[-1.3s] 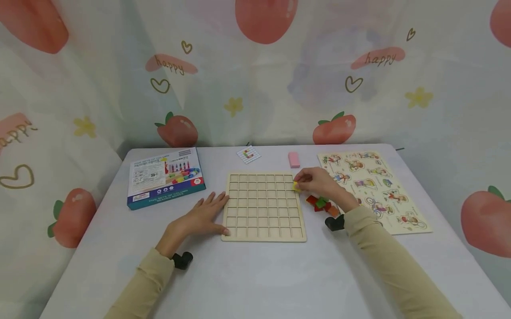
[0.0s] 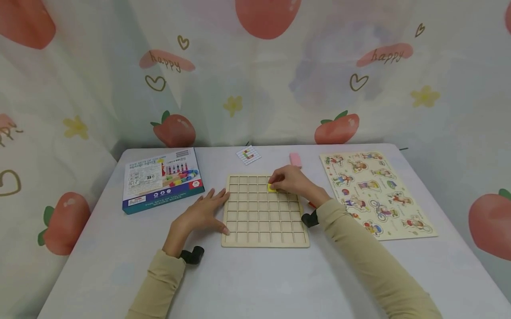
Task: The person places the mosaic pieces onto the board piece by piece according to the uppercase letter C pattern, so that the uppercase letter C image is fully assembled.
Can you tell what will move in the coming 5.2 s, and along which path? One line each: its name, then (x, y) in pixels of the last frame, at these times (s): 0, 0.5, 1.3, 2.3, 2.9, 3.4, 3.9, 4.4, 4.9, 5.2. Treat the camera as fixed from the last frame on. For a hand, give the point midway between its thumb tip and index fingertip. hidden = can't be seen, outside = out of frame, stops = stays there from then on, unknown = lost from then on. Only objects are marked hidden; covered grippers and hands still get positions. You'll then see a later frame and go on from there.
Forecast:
red square mosaic piece: (314, 203) (314, 203) (314, 203) (311, 208) (310, 207) (304, 204) (290, 195) (276, 188) (266, 186) (264, 187)
right hand: (279, 186) (280, 184) (308, 190) (322, 202) (319, 207) (313, 200) (300, 192) (288, 187) (277, 185) (275, 186)

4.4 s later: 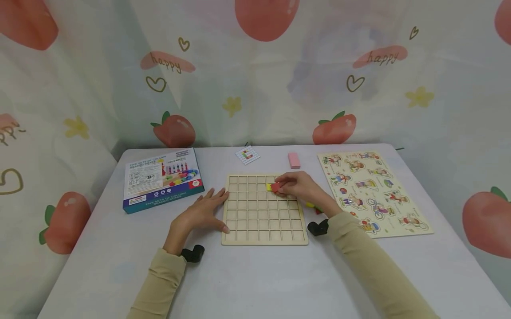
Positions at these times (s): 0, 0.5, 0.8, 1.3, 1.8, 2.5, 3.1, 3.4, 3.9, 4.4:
red square mosaic piece: (275, 187) (265, 185) (263, 186) stops
yellow quarter-circle mosaic piece: (310, 205) (310, 205) (310, 205) (310, 205) (310, 205) (310, 205) (310, 205) (310, 204) (309, 203) (305, 195)
right hand: (287, 186) (276, 184) (274, 185) (272, 187) (278, 187) (301, 192) (315, 197) (319, 201) (319, 202) (314, 193)

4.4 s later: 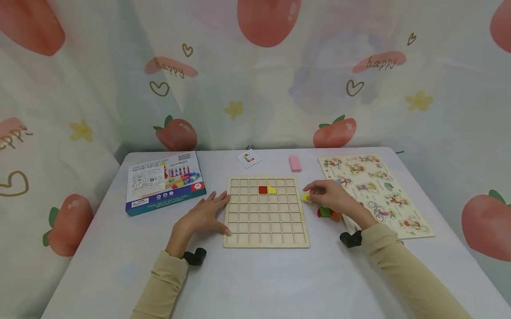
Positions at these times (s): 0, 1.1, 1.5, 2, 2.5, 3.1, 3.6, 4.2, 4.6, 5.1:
yellow quarter-circle mosaic piece: (306, 198) (270, 190) (259, 190) (254, 189) stops
right hand: (315, 195) (279, 189) (269, 188) (263, 187) (263, 187) (280, 188) (298, 193) (325, 204) (331, 210) (328, 206)

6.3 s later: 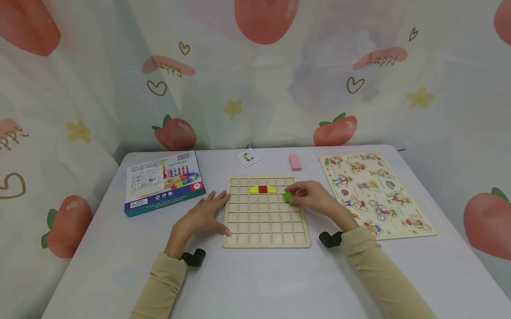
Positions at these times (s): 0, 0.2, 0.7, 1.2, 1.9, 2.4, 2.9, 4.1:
green square mosaic piece: (287, 197) (282, 196) (265, 195) (254, 196) stops
right hand: (296, 196) (291, 195) (274, 194) (263, 195) (267, 196) (281, 195) (296, 189) (336, 192)

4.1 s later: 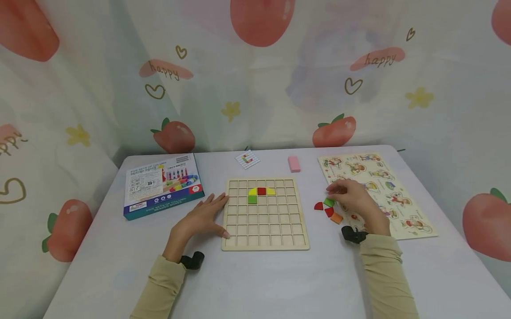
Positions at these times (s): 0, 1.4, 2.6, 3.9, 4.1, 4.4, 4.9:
green square mosaic piece: (329, 202) (324, 199) (287, 197) (263, 204) (258, 206) (255, 206) (253, 208)
right hand: (335, 194) (329, 196) (298, 195) (273, 203) (269, 205) (265, 206) (264, 207)

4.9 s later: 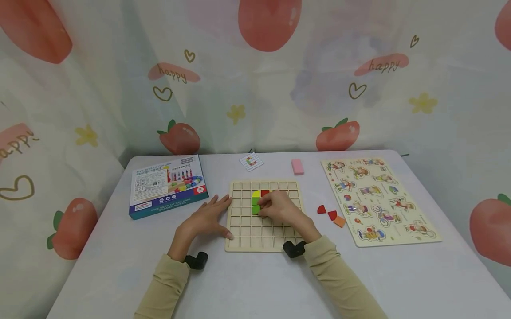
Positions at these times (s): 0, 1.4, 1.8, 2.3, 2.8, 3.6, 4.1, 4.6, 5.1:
red quarter-circle mosaic piece: (322, 210) (322, 210) (322, 210) (321, 209) (318, 210) (312, 206) (302, 204) (286, 207) (271, 212)
right hand: (267, 209) (305, 205) (322, 203) (328, 208) (329, 209) (319, 206) (309, 207) (293, 208) (279, 210)

